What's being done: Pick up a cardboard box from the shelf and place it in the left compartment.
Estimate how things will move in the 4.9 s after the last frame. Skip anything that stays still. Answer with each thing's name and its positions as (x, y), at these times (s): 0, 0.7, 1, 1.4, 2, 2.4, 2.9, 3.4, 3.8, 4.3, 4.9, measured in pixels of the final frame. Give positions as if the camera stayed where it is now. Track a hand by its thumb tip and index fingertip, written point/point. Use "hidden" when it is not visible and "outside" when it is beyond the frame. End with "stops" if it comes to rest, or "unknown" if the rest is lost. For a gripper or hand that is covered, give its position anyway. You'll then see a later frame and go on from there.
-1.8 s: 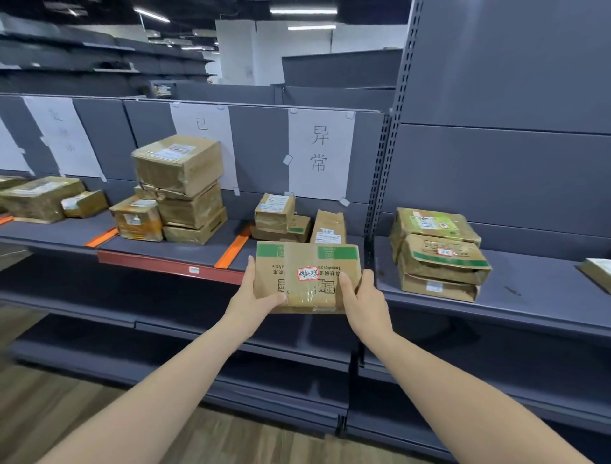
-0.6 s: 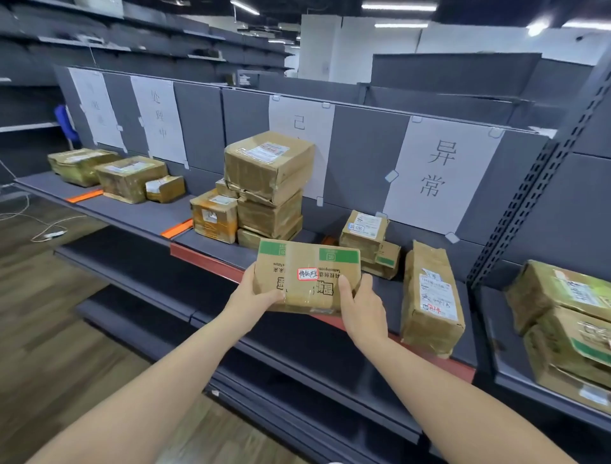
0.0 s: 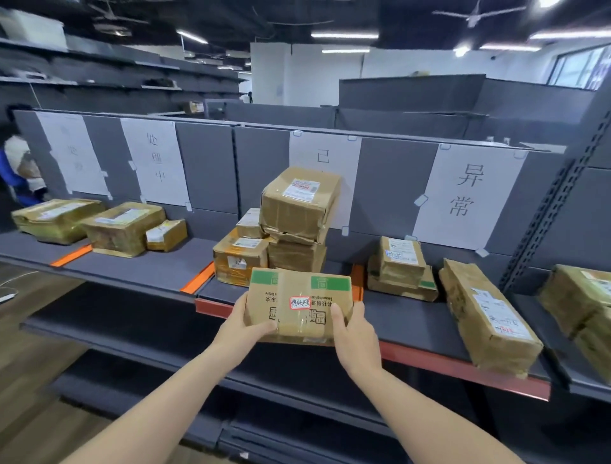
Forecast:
flat cardboard box with green stripe: (299, 306) (216, 271) (194, 263) (144, 250) (74, 236) (68, 213) (71, 193) (40, 186) (31, 180) (40, 184) (41, 186)
left hand: (277, 322)/(258, 290) (197, 288)/(187, 268) (176, 278)/(168, 260) (132, 264)/(128, 245) (69, 252)/(70, 236) (65, 224)/(64, 212) (67, 203)/(66, 194) (42, 196)/(44, 188) (33, 189)/(39, 185) (44, 189)/(51, 189) (44, 190)/(52, 191)
right hand: (336, 305)/(343, 313) (254, 273)/(264, 276) (230, 265)/(242, 267) (185, 253)/(197, 258) (114, 242)/(126, 249) (109, 220)/(120, 225) (110, 200)/(123, 206) (74, 195)/(91, 202) (62, 191)/(73, 194) (66, 190)/(82, 194) (69, 192)/(79, 196)

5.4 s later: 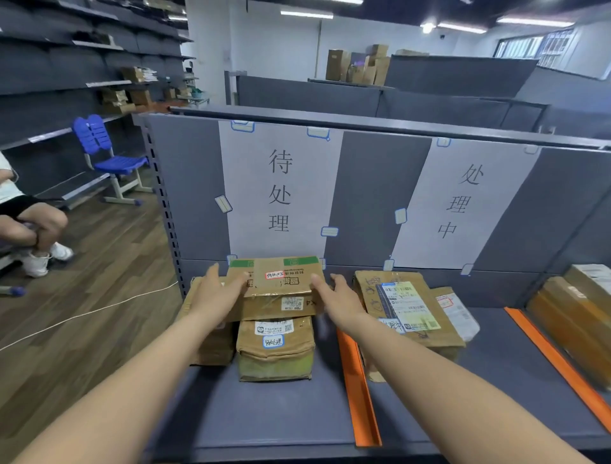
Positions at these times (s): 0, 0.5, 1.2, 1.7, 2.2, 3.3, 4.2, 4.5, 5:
left hand: (244, 270)/(217, 260) (384, 278)/(354, 253) outside outside outside outside outside outside outside
right hand: (313, 273)/(330, 271) (436, 293)/(437, 292) outside outside outside outside outside outside outside

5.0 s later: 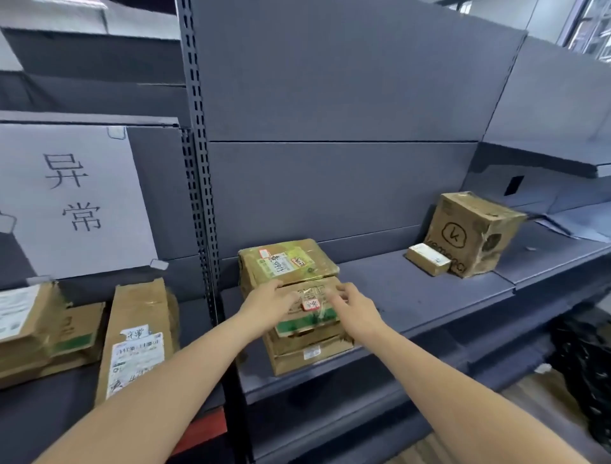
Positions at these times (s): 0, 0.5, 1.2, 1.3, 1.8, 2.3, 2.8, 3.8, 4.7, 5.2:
taped cardboard box with yellow-green label: (286, 264) (286, 264) (284, 269) (283, 268) (285, 268) (287, 255) (301, 230) (305, 254) stops
left hand: (298, 289)/(285, 277) (264, 259)/(247, 254) (260, 260)/(245, 272) (260, 261)/(245, 272) (261, 260)/(250, 272) (262, 241)/(251, 252) (272, 210)/(255, 219) (292, 232)/(273, 245) (287, 234)/(266, 257) (286, 242)/(267, 265)
right hand: (328, 288)/(335, 284) (326, 258)/(336, 253) (316, 257)/(321, 265) (316, 257)/(321, 265) (316, 258)/(321, 266) (321, 239)/(326, 249) (333, 200)/(334, 214) (321, 198)/(322, 208) (326, 245)/(328, 234) (330, 249)/(329, 241)

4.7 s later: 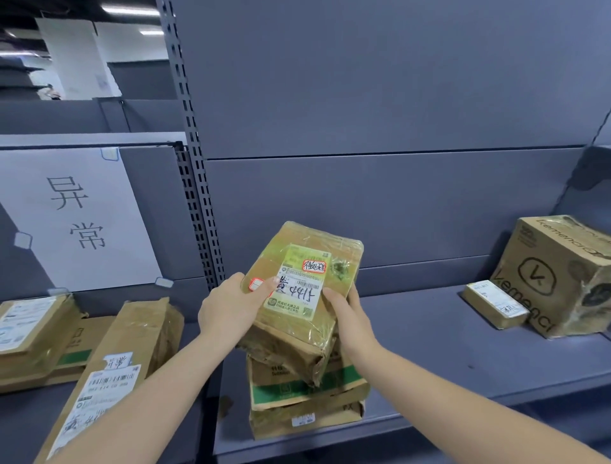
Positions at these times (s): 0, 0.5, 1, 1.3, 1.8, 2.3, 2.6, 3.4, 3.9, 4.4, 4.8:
taped cardboard box with yellow-green label: (303, 295) (302, 297) (279, 295) (238, 312) (179, 347) outside outside outside outside outside outside
left hand: (275, 272)/(247, 297) (269, 283)/(245, 308) (239, 308)/(231, 323) (189, 332)/(189, 349) (110, 378)/(118, 386) outside outside outside unknown
right hand: (325, 289)/(334, 272) (326, 296)/(333, 281) (316, 298)/(322, 290) (281, 312)/(288, 300) (225, 344)/(241, 323) outside outside outside outside outside outside

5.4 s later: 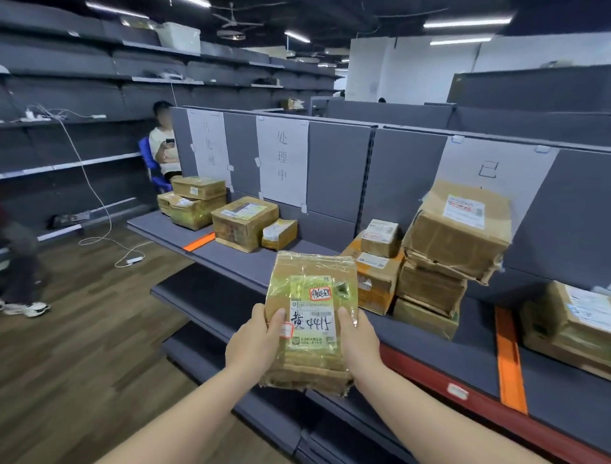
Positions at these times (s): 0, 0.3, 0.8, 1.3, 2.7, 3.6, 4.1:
taped cardboard box with yellow-green label: (311, 320) (253, 297) (208, 265) (199, 240) (129, 176) (136, 139) (154, 151)
left hand: (279, 307)/(271, 323) (230, 286)/(224, 300) (191, 261)/(187, 274) (183, 236)/(179, 248) (143, 168)/(137, 175) (158, 138)/(150, 144) (168, 152)/(163, 157)
right hand: (346, 308)/(339, 304) (291, 289)/(293, 287) (245, 260)/(245, 260) (229, 237)/(229, 239) (168, 178)/(161, 176) (174, 145)/(167, 137) (191, 153)/(191, 155)

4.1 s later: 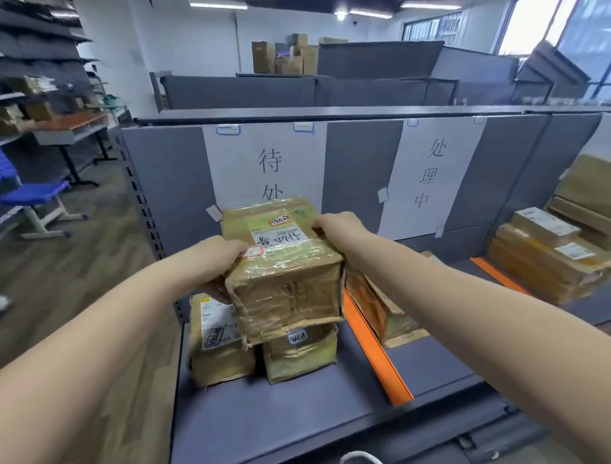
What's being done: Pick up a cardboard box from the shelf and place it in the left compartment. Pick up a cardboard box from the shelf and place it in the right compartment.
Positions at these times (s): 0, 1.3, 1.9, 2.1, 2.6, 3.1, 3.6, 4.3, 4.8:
left hand: (244, 251)/(241, 270) (245, 241)/(242, 265) (241, 198)/(212, 197) (303, 188)/(276, 189) (505, 243)/(470, 238) outside outside outside outside
right hand: (312, 228)/(318, 232) (315, 231)/(316, 239) (336, 221)/(336, 226) (379, 219)/(378, 225) (595, 267)/(588, 254) outside outside outside outside

